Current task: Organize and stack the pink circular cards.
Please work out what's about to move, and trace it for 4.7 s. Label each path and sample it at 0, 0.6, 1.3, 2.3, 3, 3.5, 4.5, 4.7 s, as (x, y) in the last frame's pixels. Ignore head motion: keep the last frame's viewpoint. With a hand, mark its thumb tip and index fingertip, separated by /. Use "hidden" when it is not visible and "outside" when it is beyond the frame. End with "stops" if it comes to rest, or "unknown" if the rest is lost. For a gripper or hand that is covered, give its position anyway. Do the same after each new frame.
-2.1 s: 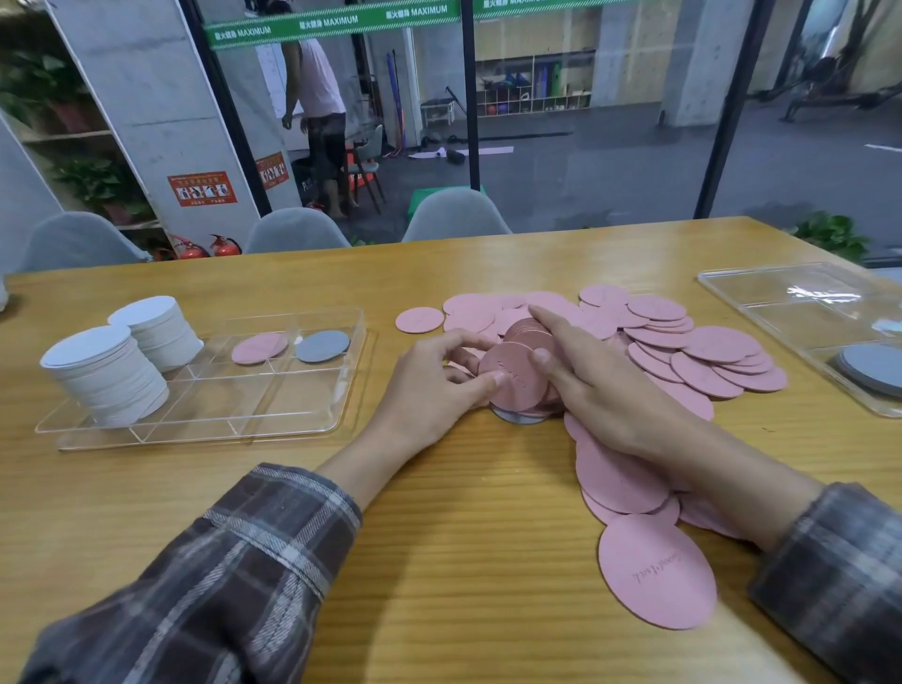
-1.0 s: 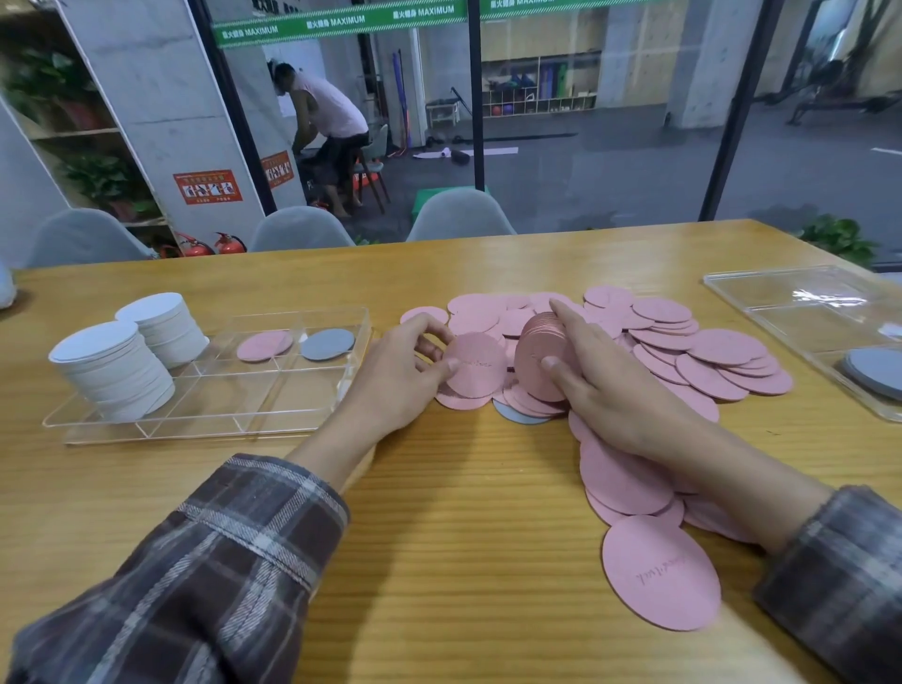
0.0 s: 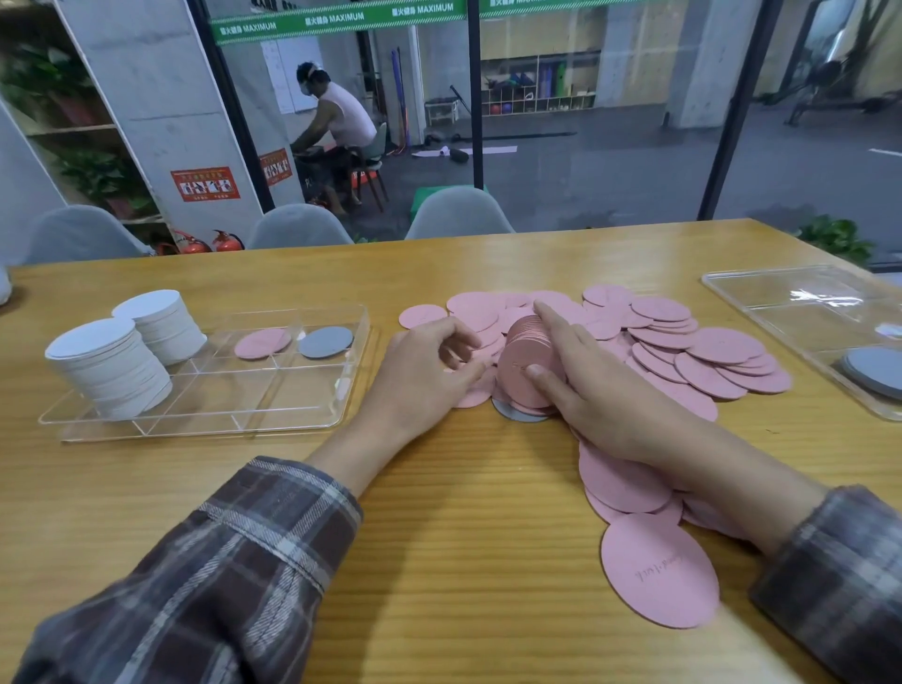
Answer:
thick stack of pink circular cards: (527, 362) (537, 358) (533, 355) (531, 362) (529, 361) (530, 361) (534, 356) (557, 340)
pink circular card: (474, 389) (482, 382) (526, 373) hidden hidden hidden hidden hidden
pink circular card: (423, 316) (423, 316) (423, 316) (424, 318) (435, 381) (442, 404) hidden hidden
left hand: (489, 359)/(477, 349) (464, 369)/(461, 357) (506, 369)/(489, 367) (448, 352)/(428, 318) (439, 371)/(445, 371) (453, 384)/(450, 371) (500, 334)/(500, 332) (472, 350)/(474, 328)
right hand: (531, 366)/(536, 300) (540, 357)/(547, 300) (529, 368)/(543, 299) (533, 364)/(544, 298) (533, 364)/(543, 299) (533, 364)/(545, 298) (535, 368)/(544, 294) (562, 354)/(567, 277)

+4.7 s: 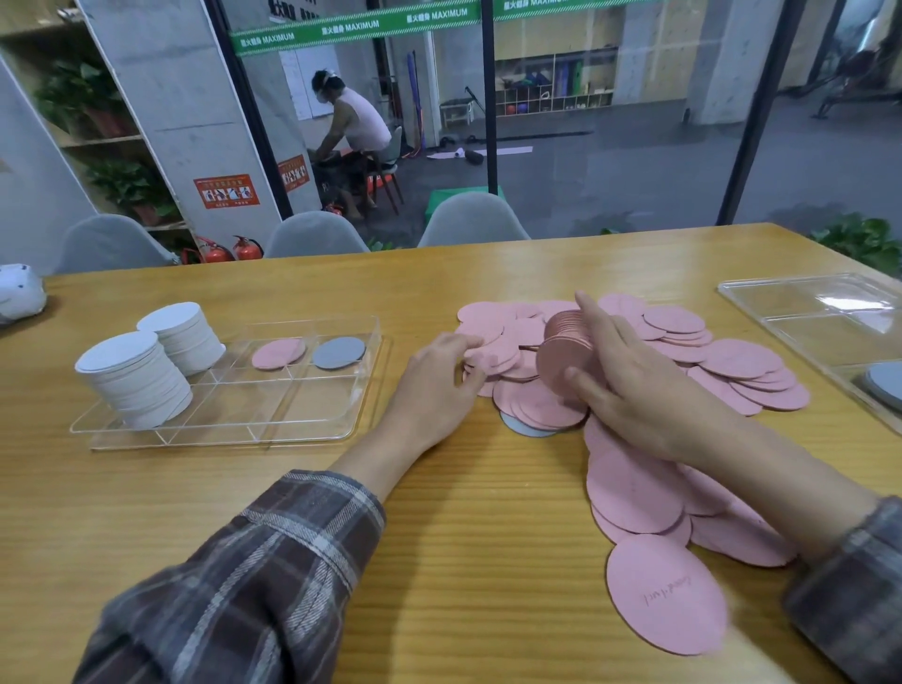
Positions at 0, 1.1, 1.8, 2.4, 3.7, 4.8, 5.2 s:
pink circular card: (490, 357) (493, 375) (549, 378) hidden hidden hidden hidden
pink circular card: hidden hidden hidden (498, 363) (522, 392) hidden hidden
pink circular card: hidden hidden hidden hidden hidden (497, 394) (528, 385)
left hand: (481, 363)/(484, 341) (479, 364)/(486, 343) (527, 370)/(516, 374) (523, 377)/(509, 357) (507, 384)/(508, 367) (497, 403)/(506, 359) (520, 384)/(514, 364)

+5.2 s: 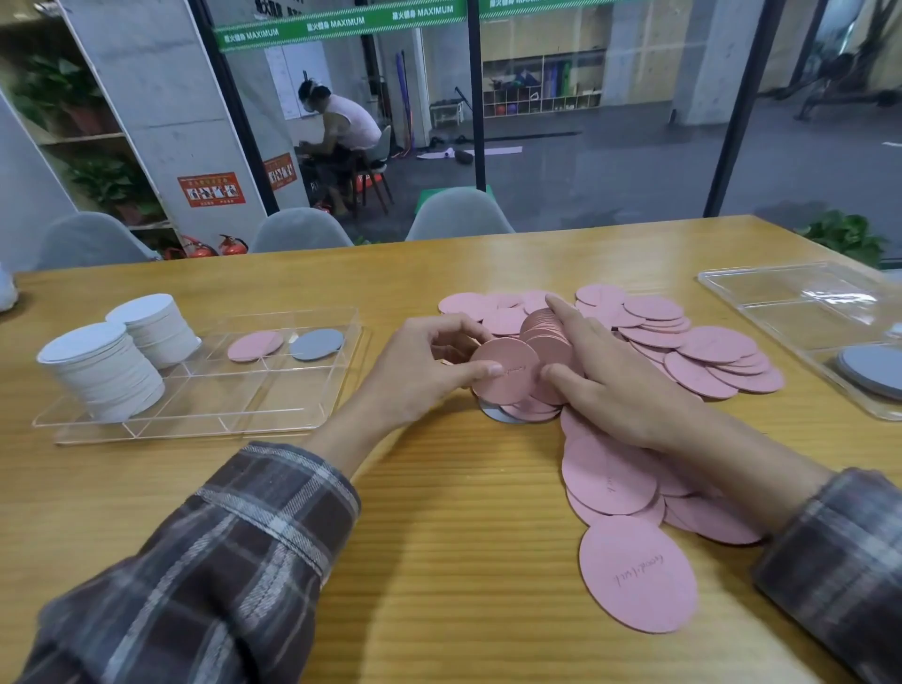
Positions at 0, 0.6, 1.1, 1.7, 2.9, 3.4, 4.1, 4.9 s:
pink circular card: hidden hidden (520, 394) (499, 381) hidden hidden hidden hidden
pink circular card: hidden hidden (518, 418) (518, 418) (486, 393) (534, 380) hidden hidden
left hand: (497, 370)/(490, 350) (510, 362)/(514, 330) (506, 402)/(498, 375) (472, 374)/(477, 359) (466, 391)/(470, 370) (519, 371)/(508, 353) (499, 400)/(475, 372) (460, 381)/(479, 357)
right hand: (547, 366)/(547, 293) (539, 373)/(547, 291) (549, 365)/(556, 286) (550, 366)/(550, 290) (543, 377)/(547, 292) (534, 395)/(546, 291) (542, 382)/(547, 292) (539, 381)/(549, 290)

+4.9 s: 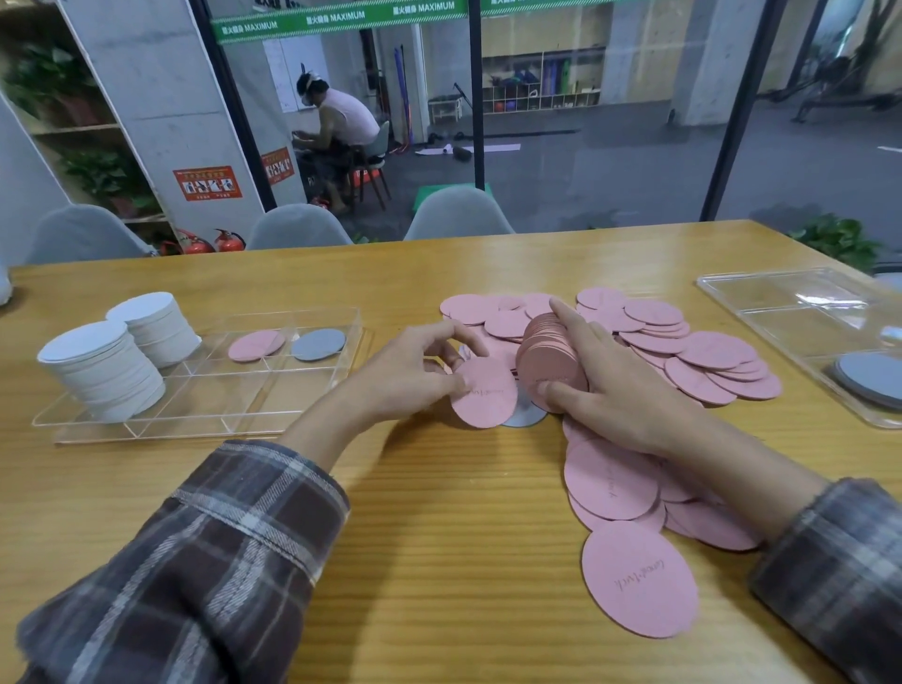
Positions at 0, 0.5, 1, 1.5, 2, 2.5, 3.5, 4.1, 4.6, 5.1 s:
thick stack of pink circular cards: (550, 361) (552, 352) (548, 361) (550, 360) (552, 360) (550, 362) (548, 361) (548, 362) (547, 360) (507, 357)
pink circular card: (483, 392) (529, 384) hidden hidden hidden hidden hidden hidden hidden hidden
pink circular card: hidden hidden (469, 369) (460, 373) (496, 378) hidden hidden hidden hidden hidden
pink circular card: hidden hidden hidden hidden hidden hidden (487, 367) (485, 388) hidden hidden
left hand: (463, 385)/(482, 361) (513, 379)/(503, 364) (479, 379)/(459, 349) (438, 369)/(454, 345) (475, 380)/(492, 359) (524, 384)/(509, 369) (488, 383)/(474, 380) (461, 372)/(476, 356) (528, 373)/(511, 358) (491, 398)/(489, 311)
right hand: (542, 385)/(552, 295) (540, 391)/(551, 296) (539, 387)/(553, 296) (538, 388)/(553, 297) (550, 385)/(551, 298) (528, 405)/(551, 297) (539, 392)/(551, 298) (547, 375)/(552, 300) (531, 383)/(549, 297) (500, 389)/(518, 293)

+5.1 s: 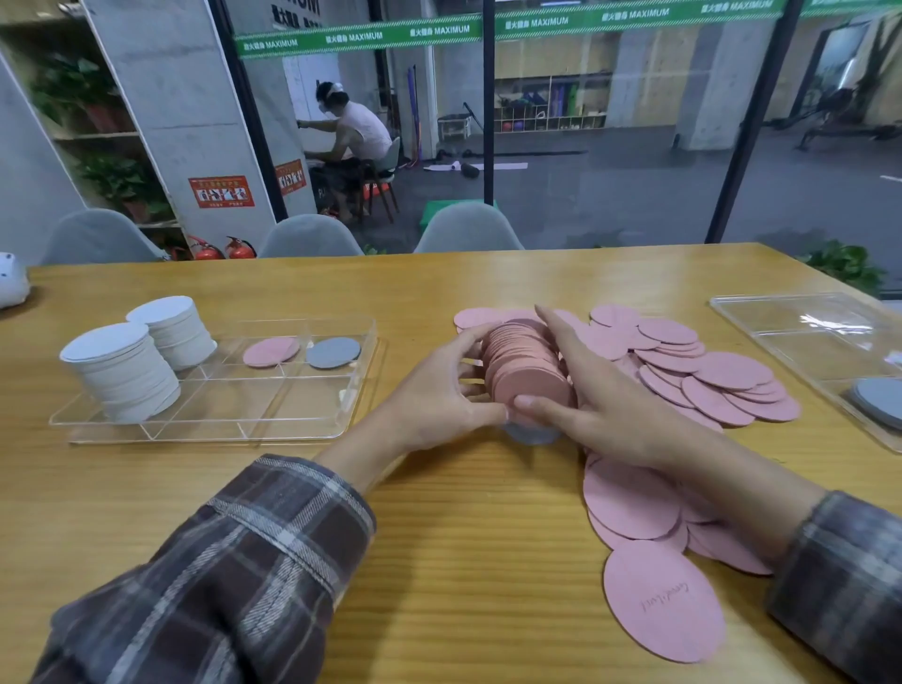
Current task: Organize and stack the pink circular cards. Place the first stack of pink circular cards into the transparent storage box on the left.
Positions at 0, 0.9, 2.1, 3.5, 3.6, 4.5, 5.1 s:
thick stack of pink circular cards: (526, 371) (530, 380) (533, 380) (281, 313) (278, 321) (276, 339) (261, 331)
left hand: (509, 412)/(508, 324) (522, 417)/(502, 332) (523, 392)/(495, 329) (242, 293)/(241, 329) (240, 298)/(234, 332) (237, 301)/(237, 337) (361, 277)/(357, 272)
right hand: (518, 403)/(537, 308) (543, 406)/(542, 331) (549, 394)/(552, 331) (272, 292)/(286, 315) (271, 294)/(285, 317) (268, 295)/(301, 327) (392, 295)/(399, 284)

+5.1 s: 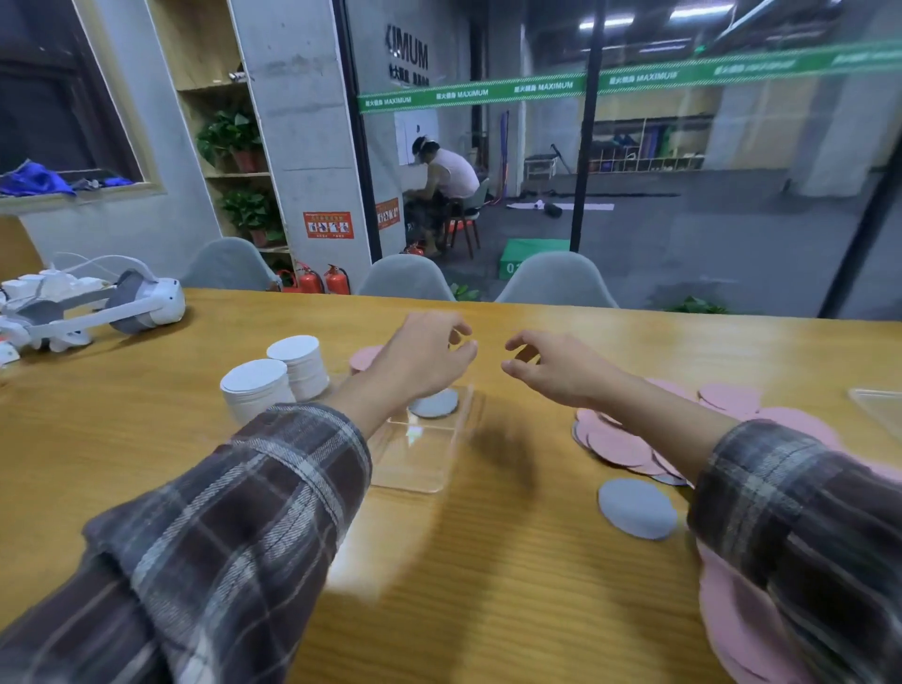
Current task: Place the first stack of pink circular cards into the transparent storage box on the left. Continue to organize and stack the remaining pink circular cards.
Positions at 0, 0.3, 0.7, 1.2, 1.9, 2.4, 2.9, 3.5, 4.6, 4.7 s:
thin stack of pink circular cards: hidden hidden (637, 454) (672, 465) (742, 470) (732, 463) (729, 481) (733, 466) (745, 465) (750, 465)
pink circular card: hidden (751, 613) (751, 613) (751, 613) (752, 613) (723, 568) (701, 480) hidden hidden hidden
pink circular card: hidden hidden hidden hidden hidden (787, 619) (787, 619) (773, 605) hidden hidden
left hand: (475, 340)/(469, 332) (601, 389)/(595, 382) (680, 475)/(621, 433) (652, 444)/(651, 438) (759, 590)/(727, 553) (735, 585)/(745, 533) (687, 480)/(693, 448) (753, 608)/(752, 549) (802, 596)/(760, 547) (812, 616)/(763, 549)
right hand: (501, 359)/(506, 345) (648, 406)/(641, 389) (726, 479)/(707, 445) (701, 477)/(696, 445) (737, 457)/(747, 469) (734, 465)/(741, 467) (734, 469)/(719, 480) (743, 463)/(736, 448) (750, 456)/(742, 451) (756, 452)/(749, 447)

